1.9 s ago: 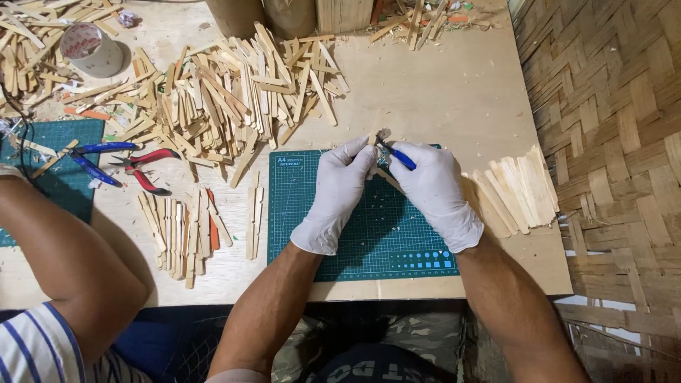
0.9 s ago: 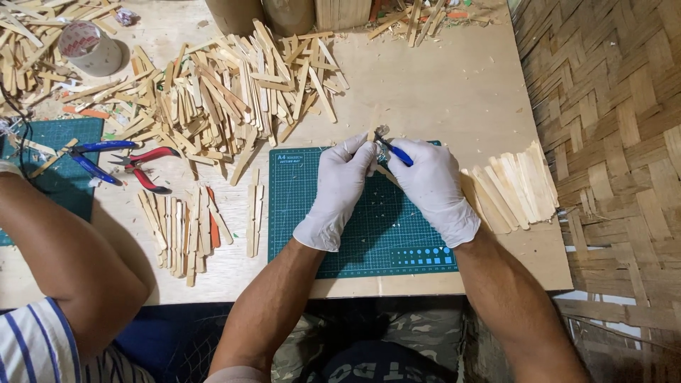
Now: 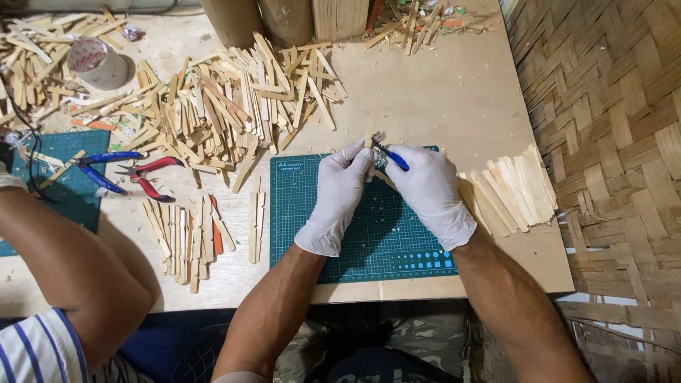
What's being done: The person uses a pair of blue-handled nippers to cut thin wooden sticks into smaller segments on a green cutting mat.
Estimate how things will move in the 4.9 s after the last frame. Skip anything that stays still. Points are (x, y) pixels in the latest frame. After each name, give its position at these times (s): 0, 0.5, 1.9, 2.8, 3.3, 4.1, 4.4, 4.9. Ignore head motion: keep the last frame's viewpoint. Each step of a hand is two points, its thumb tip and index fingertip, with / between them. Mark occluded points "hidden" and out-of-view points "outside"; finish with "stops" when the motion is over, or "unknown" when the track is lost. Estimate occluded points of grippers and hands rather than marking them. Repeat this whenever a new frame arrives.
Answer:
blue-handled nippers: (390, 156) (388, 155) (429, 136) (393, 154) stops
thin wooden craft stick: (368, 138) (367, 137) (387, 151) (368, 107) (376, 111) stops
left hand: (373, 153)/(380, 149) (373, 148)/(376, 138) (375, 139)/(381, 125) (373, 143)/(368, 130) (378, 148)/(375, 137) (381, 151)/(378, 138) (373, 149)/(372, 137) (375, 151)/(371, 138)
right hand: (386, 154)/(388, 151) (389, 157)/(387, 149) (402, 135)/(404, 128) (382, 150)/(383, 154) (381, 157)/(384, 148) (385, 160)/(390, 164) (375, 175)/(385, 155) (386, 155)/(395, 160)

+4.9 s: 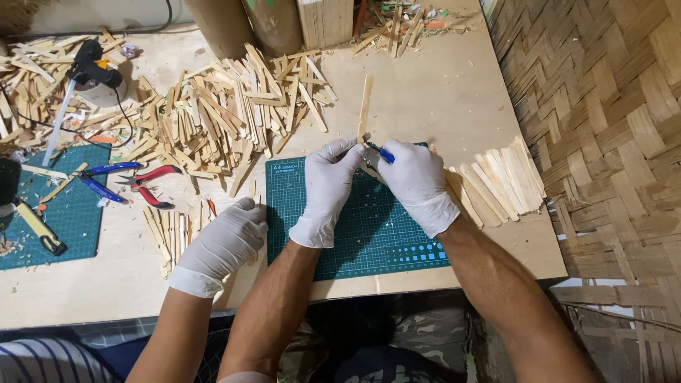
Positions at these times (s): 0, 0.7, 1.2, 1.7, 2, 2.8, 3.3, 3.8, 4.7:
blue-handled nippers: (381, 152) (389, 147) (404, 134) (410, 131) (426, 122) (420, 123) (384, 152) stops
thin wooden craft stick: (364, 113) (360, 108) (376, 115) (384, 122) (395, 131) (388, 140) (356, 123) stops
left hand: (366, 149)/(362, 137) (366, 145)/(360, 134) (380, 151)/(372, 140) (381, 157)/(374, 152) (384, 164)/(380, 158) (391, 163)/(386, 157) (362, 144)/(363, 140) (367, 149)/(367, 141) (366, 149)/(366, 141)
right hand: (377, 152)/(387, 157) (376, 147)/(386, 149) (378, 145)/(384, 142) (388, 129)/(387, 135) (391, 123)/(400, 129) (389, 127)/(394, 136) (378, 149)/(379, 144) (377, 154)/(377, 144) (375, 154)/(377, 150)

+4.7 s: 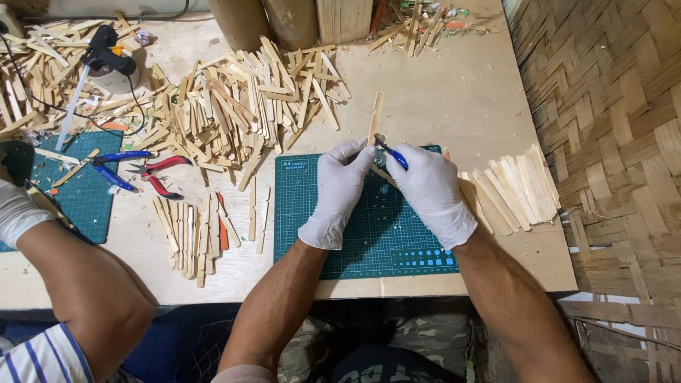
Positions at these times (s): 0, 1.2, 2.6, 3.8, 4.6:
blue-handled nippers: (393, 154) (443, 125) (398, 156) (394, 157) (392, 156)
thin wooden craft stick: (373, 123) (398, 134) (377, 121) stops
left hand: (379, 150)/(379, 142) (395, 161)/(390, 149) (381, 145)/(377, 141) stops
right hand: (388, 155)/(389, 151) (412, 130)/(416, 114) (383, 150)/(391, 172) (384, 155)/(390, 161) (387, 156)/(398, 159)

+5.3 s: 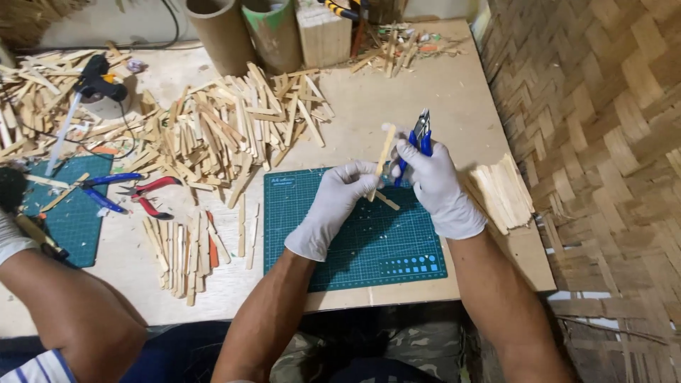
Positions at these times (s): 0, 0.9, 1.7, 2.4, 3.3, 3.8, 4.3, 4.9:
blue-handled nippers: (418, 138) (431, 127) (430, 134) (391, 160) (409, 145) (465, 157) (444, 168) (453, 143)
thin wooden craft stick: (381, 162) (388, 164) (387, 172) (343, 184) (280, 215) (250, 231) stops
right hand: (394, 138)/(393, 144) (410, 128)/(413, 132) (406, 132)/(411, 135) (367, 176)/(372, 176) (388, 154)/(387, 158) (455, 182)/(462, 180) (446, 194)/(453, 182) (442, 164)/(441, 146)

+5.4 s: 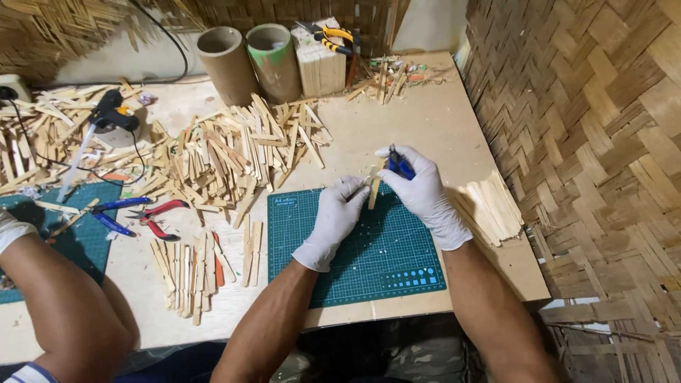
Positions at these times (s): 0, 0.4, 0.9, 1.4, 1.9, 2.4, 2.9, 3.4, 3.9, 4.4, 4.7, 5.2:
blue-handled nippers: (399, 164) (392, 175) (393, 177) (388, 183) (393, 181) (388, 179) (390, 176) (387, 177) (390, 176) (384, 179) (389, 176) (406, 164)
notched wooden craft stick: (362, 184) (364, 186) (364, 192) (365, 194) (368, 192) hidden hidden hidden (365, 189) (369, 190) (372, 190) (376, 190)
left hand: (371, 190)/(371, 186) (369, 190)/(369, 185) (363, 197)/(368, 189) (371, 200)/(374, 191) (371, 199)/(378, 197) (367, 197)/(376, 200) (368, 197)/(376, 197) (372, 198)/(373, 187) (374, 196)/(375, 187) (374, 194)/(378, 190) (373, 195)/(377, 193) (375, 198)/(386, 208)
right hand: (376, 173)/(380, 149) (370, 177)/(372, 158) (368, 177)/(372, 160) (365, 181)/(367, 165) (365, 189)/(367, 176) (365, 186)/(370, 174) (367, 179)/(372, 172) (365, 178)/(370, 174) (365, 177)/(371, 174) (368, 181)/(370, 179) (367, 179)/(373, 175) (374, 172)/(378, 173)

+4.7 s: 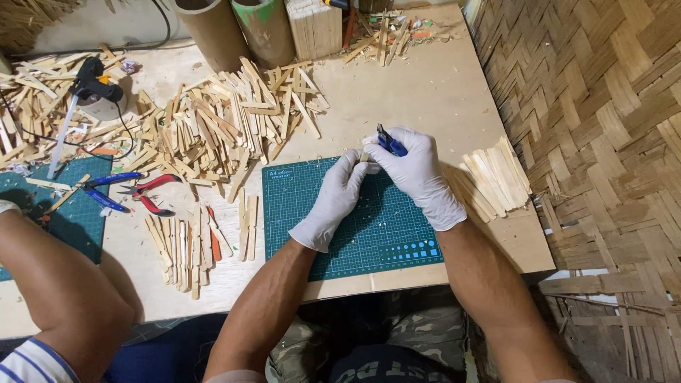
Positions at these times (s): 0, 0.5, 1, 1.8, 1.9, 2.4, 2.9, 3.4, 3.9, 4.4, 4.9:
blue-handled nippers: (389, 143) (407, 128) (400, 132) (364, 162) (365, 163) (367, 161) (366, 161) (364, 161) (362, 161) (362, 161) (366, 157)
notched wooden craft stick: (371, 157) (376, 157) (371, 159) (338, 145) (339, 145) stops
plain wooden craft stick: (365, 154) (377, 154) (373, 155) (339, 142) (340, 142) (344, 144) stops
left hand: (372, 163)/(376, 161) (375, 166)/(386, 176) (373, 162)/(386, 171) (339, 149)/(354, 154) (339, 150)/(352, 155) (342, 150)/(354, 149) (344, 149)/(352, 145) (342, 151)/(351, 147) (341, 152)/(354, 153) (341, 151)/(354, 155) (343, 151)/(352, 146)
right hand: (366, 146)/(372, 142) (373, 138)/(377, 139) (376, 140)/(378, 139) (356, 159)/(362, 159) (356, 159)/(361, 161) (359, 160)/(361, 159) (359, 160)/(360, 160) (359, 161)/(366, 166) (357, 158)/(370, 168) (358, 159)/(373, 171) (362, 157)/(366, 161)

